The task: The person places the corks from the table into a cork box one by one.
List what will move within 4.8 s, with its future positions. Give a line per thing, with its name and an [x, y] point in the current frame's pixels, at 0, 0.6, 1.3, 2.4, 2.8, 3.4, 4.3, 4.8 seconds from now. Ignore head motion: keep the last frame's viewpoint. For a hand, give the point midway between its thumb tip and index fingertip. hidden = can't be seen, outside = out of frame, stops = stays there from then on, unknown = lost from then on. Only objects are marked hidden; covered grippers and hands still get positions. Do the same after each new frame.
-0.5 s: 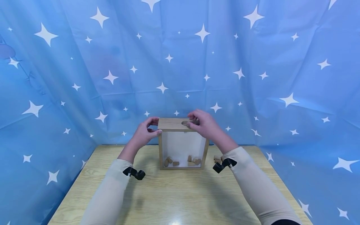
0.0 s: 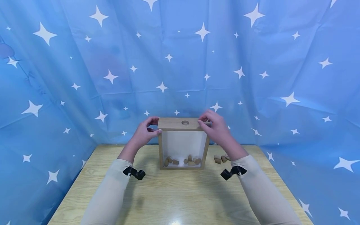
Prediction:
small brown cork: [218, 161] [218, 161] [218, 161] [218, 161] [217, 164] [216, 164] [221, 137] [215, 124]
right hand: [203, 121] [228, 132] [230, 150] [221, 162] [221, 165] [220, 164] [223, 139] [220, 125]

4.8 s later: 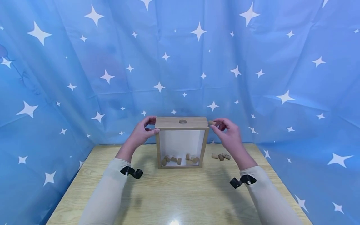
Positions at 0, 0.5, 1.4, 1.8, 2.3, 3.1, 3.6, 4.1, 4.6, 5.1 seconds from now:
small brown cork: [212, 123] [198, 119] [184, 120] [183, 121] hidden hidden hidden hidden hidden hidden
right hand: [217, 124] [202, 119] [189, 119] [188, 119] [194, 119] [225, 135] [231, 146] [232, 154] [231, 156] [233, 157]

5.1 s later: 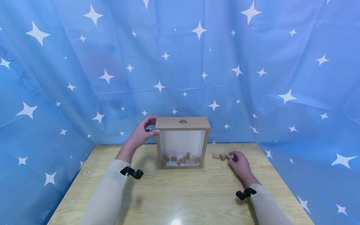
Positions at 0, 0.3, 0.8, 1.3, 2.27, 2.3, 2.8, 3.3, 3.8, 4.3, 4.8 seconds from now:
long pale wine cork: [229, 156] [230, 152] [227, 139] [226, 127] [213, 117] [212, 117] [200, 117] [189, 119] [184, 120] hidden hidden
right hand: [234, 157] [235, 153] [231, 140] [232, 129] [219, 119] [218, 119] [205, 114] [192, 115] [187, 116] [193, 118] [218, 122]

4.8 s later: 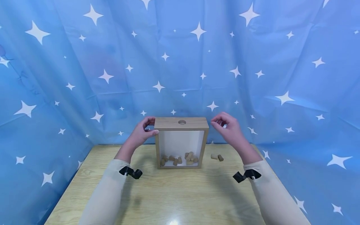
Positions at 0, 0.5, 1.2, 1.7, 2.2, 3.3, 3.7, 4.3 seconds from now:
small brown cork: [220, 158] [220, 158] [220, 158] [220, 158] [222, 158] [217, 146] [215, 138] [215, 121]
right hand: [216, 122] [226, 137] [224, 154] [223, 157] [224, 157] [221, 145] [220, 137] [222, 120]

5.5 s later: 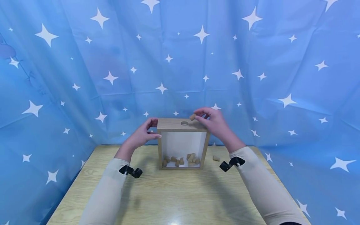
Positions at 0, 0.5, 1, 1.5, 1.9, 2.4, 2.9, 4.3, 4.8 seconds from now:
small brown cork: [193, 117] [185, 122] hidden hidden hidden hidden hidden hidden hidden
right hand: [198, 115] [190, 118] [190, 120] [208, 120] [224, 126] [224, 138] [222, 149] [218, 159] [219, 154]

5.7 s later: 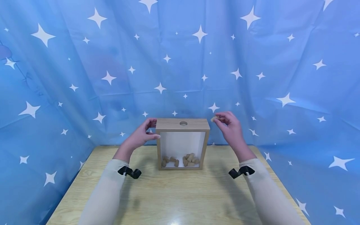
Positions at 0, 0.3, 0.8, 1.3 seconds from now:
small light tan cork: [214, 119] [207, 116] [191, 120] [184, 123]
right hand: [218, 118] [212, 114] [196, 119] [189, 120]

